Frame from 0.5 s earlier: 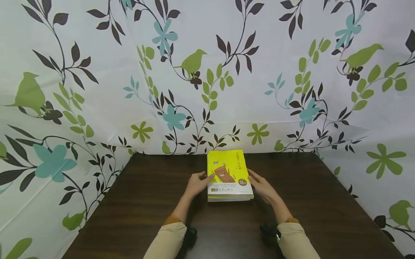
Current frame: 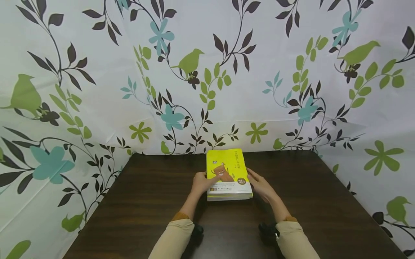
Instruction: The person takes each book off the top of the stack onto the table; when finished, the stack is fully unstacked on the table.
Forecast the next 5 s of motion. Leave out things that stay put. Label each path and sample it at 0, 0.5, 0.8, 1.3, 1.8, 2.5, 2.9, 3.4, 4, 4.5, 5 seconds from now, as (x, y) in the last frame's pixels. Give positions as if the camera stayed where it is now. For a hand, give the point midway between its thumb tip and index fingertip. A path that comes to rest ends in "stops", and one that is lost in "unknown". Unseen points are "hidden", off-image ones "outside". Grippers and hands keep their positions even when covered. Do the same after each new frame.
yellow book with brown cartoon creature cover: (228, 171) (226, 172) (223, 172) (215, 171) (214, 171) (208, 168) (202, 169) (197, 170) (190, 170) (183, 171) (180, 171)
left hand: (214, 178) (210, 177) (204, 176) (198, 173) (197, 173) (190, 171) (184, 172) (178, 174) (171, 174) (164, 175) (160, 177)

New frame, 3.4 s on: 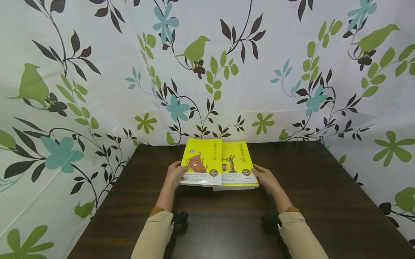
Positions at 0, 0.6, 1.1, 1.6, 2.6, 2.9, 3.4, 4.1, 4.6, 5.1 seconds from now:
yellow book with brown cartoon creature cover: (202, 162) (196, 162) (189, 162) (186, 163) (174, 165) (170, 165) (164, 167) (156, 172) (153, 173) (152, 168)
left hand: (184, 165) (177, 166) (170, 167) (166, 168) (153, 170) (150, 171) (143, 174) (134, 180) (129, 180) (131, 174)

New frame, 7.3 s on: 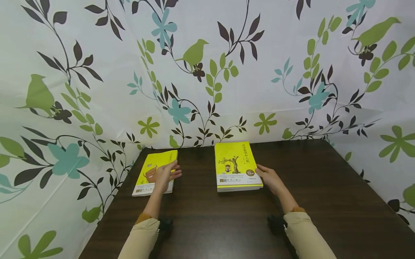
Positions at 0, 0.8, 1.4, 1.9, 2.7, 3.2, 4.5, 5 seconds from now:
yellow book with tree drawing cover: (237, 163) (237, 163) (237, 163) (237, 163) (237, 163) (237, 163) (229, 164) (226, 164)
left hand: (173, 163) (187, 165) (197, 167) (204, 169) (213, 170) (219, 172) (212, 171) (209, 169)

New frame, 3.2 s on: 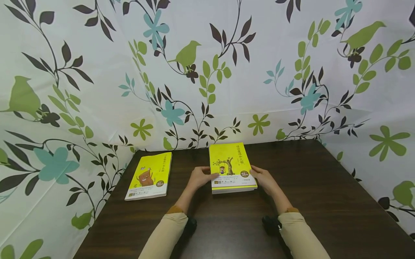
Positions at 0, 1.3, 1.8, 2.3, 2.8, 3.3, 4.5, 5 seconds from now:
yellow book with tree drawing cover: (231, 164) (223, 165) (221, 165) (216, 165) (212, 164) (206, 165) (192, 166) (188, 167)
left hand: (213, 173) (207, 173) (203, 171) (199, 170) (193, 168) (187, 171) (172, 172) (169, 173)

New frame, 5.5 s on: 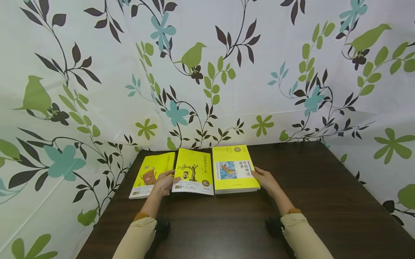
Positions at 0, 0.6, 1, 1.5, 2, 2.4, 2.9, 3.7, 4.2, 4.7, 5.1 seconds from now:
left hand: (175, 176) (175, 176) (183, 169) (193, 169) (200, 170) (205, 171) (210, 172) (212, 174) stops

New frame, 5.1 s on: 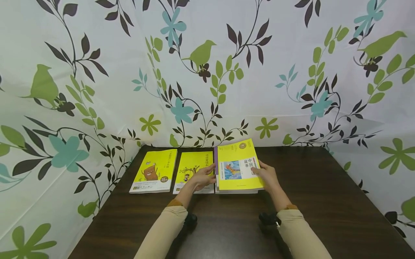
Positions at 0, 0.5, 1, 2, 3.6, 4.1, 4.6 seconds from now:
yellow book with blue picture and white title panel: (239, 165) (242, 164) (249, 161) (269, 161) (280, 166) (280, 168) (279, 172)
right hand: (255, 165) (258, 162) (266, 161) (288, 162) (298, 164) (299, 167) (300, 174)

